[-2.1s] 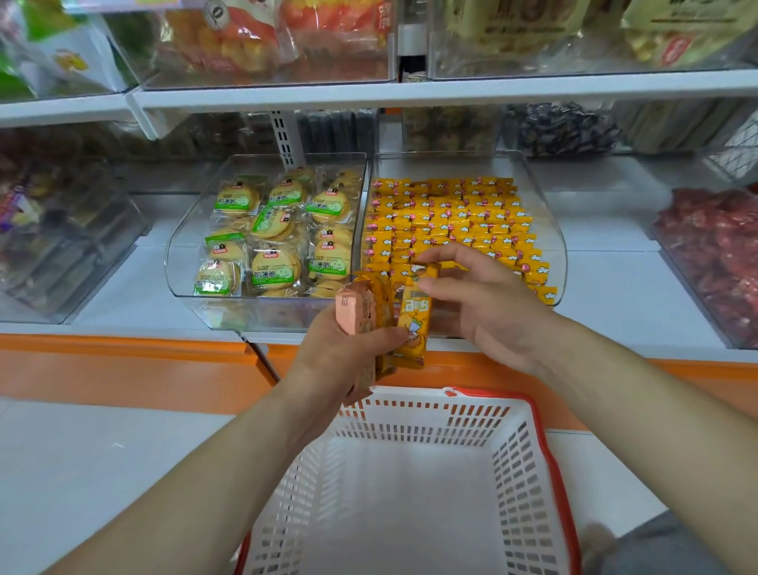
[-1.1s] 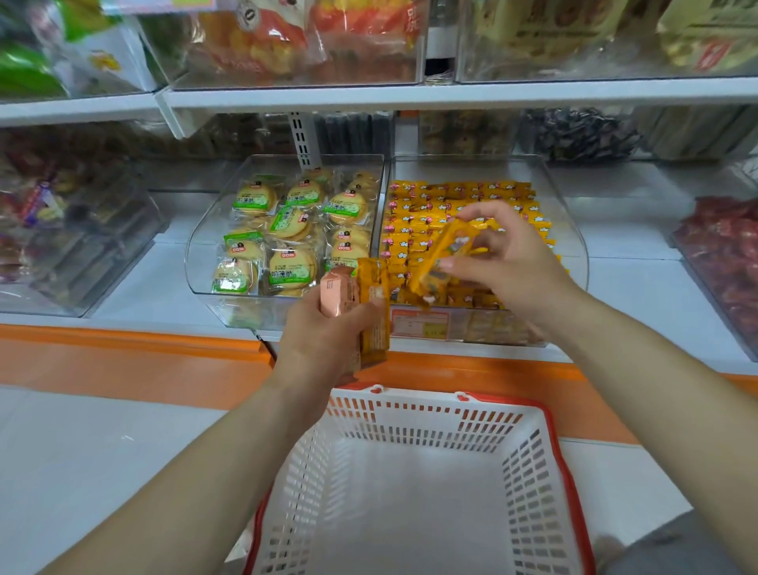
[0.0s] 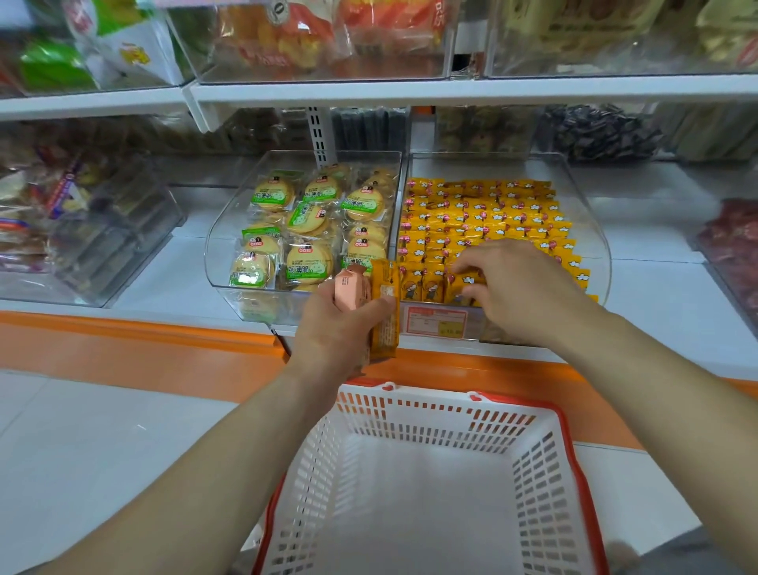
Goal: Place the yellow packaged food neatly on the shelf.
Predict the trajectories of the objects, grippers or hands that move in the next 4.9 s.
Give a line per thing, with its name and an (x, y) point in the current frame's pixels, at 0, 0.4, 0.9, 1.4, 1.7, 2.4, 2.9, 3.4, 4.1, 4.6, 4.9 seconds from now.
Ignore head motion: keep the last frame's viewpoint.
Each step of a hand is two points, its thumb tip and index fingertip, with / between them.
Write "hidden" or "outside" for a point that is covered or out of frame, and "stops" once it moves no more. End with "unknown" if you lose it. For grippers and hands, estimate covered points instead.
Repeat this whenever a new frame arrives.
yellow snack packet: (459, 288) (457, 289) (480, 276) hidden hidden hidden hidden hidden hidden hidden hidden
yellow snack packet: (385, 311) (405, 292) (476, 302) (470, 305) (470, 304) (473, 299) (430, 280) (444, 299) (484, 286) (465, 310) (450, 242)
pink snack packet: (352, 301) (375, 286) (444, 313) (438, 314) (437, 310) (437, 305) (399, 280) (408, 291) (415, 297) (384, 284) (371, 289)
left hand: (390, 291)/(375, 284) (413, 284)/(394, 264) (457, 326)/(464, 278) (455, 332)/(463, 288) (461, 327)/(465, 288) (460, 327)/(465, 288) (431, 293)/(420, 270) (455, 286)/(443, 279) (466, 308)/(445, 280) (429, 285)/(412, 279) (399, 288)/(375, 267)
right hand: (457, 287)/(449, 268) (460, 280)/(444, 269) (486, 258)/(468, 255) (448, 269)/(445, 269) (454, 267)/(456, 274) (449, 261)/(443, 258) (441, 293)/(441, 282) (471, 243)/(459, 229) (492, 265)/(483, 256) (441, 287)/(440, 237) (455, 238)/(479, 206)

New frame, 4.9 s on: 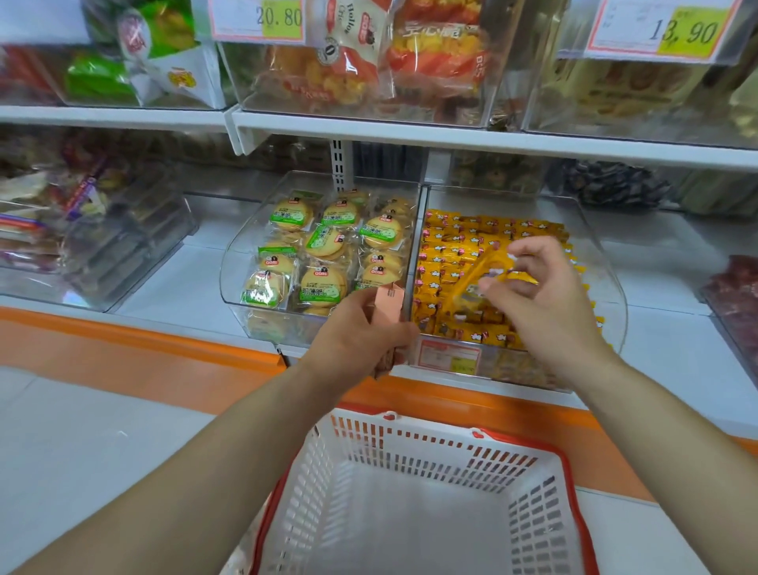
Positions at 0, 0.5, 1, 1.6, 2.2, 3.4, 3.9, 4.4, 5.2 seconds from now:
yellow snack packet: (473, 282) (453, 315) (455, 300) (455, 309) (453, 306) hidden hidden hidden hidden
pink snack packet: (387, 320) (384, 320) (436, 321) (448, 341) (449, 349) (421, 329) (475, 317) (414, 277) (418, 304)
left hand: (417, 322)/(392, 297) (395, 302)/(383, 287) (443, 337)/(449, 301) (454, 353)/(465, 308) (454, 362)/(463, 319) (437, 315)/(435, 305) (452, 318)/(449, 310) (426, 282)/(413, 253) (428, 313)/(432, 287)
right hand: (477, 278)/(505, 249) (443, 311)/(450, 295) (465, 293)/(450, 281) (446, 300)/(441, 301) (443, 287)/(447, 289) (464, 275)/(451, 272) (496, 319)/(491, 274) (459, 298)/(449, 300) (435, 285)/(439, 286)

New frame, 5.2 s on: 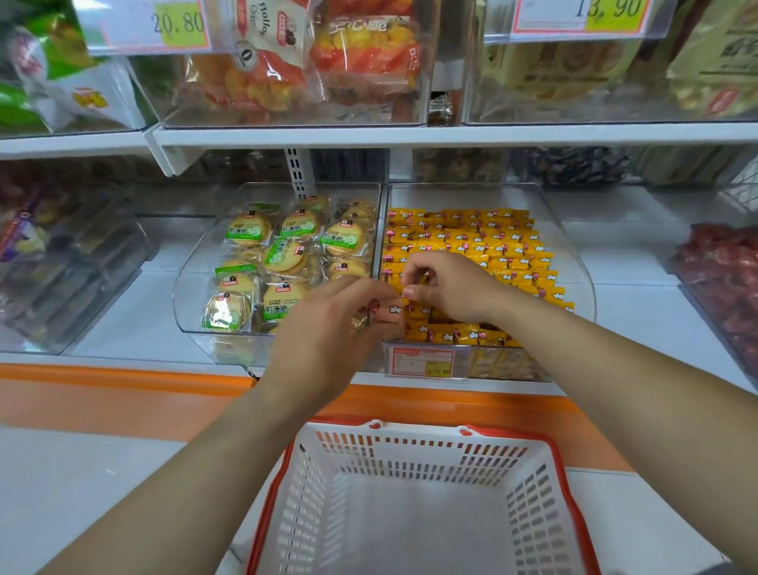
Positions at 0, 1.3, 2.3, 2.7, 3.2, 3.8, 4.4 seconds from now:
pink snack packet: (381, 313) (392, 332) hidden hidden hidden hidden hidden
left hand: (393, 321)/(394, 293) (377, 328)/(363, 301) (462, 296)/(449, 261) (461, 274)/(448, 244) (460, 252)/(450, 226) (458, 233)/(446, 206) (464, 268)/(445, 244)
right hand: (401, 288)/(405, 289) (390, 307)/(391, 318) (469, 290)/(483, 252) (472, 273)/(479, 244) (477, 252)/(482, 224) (471, 233)/(476, 209) (485, 270)/(492, 243)

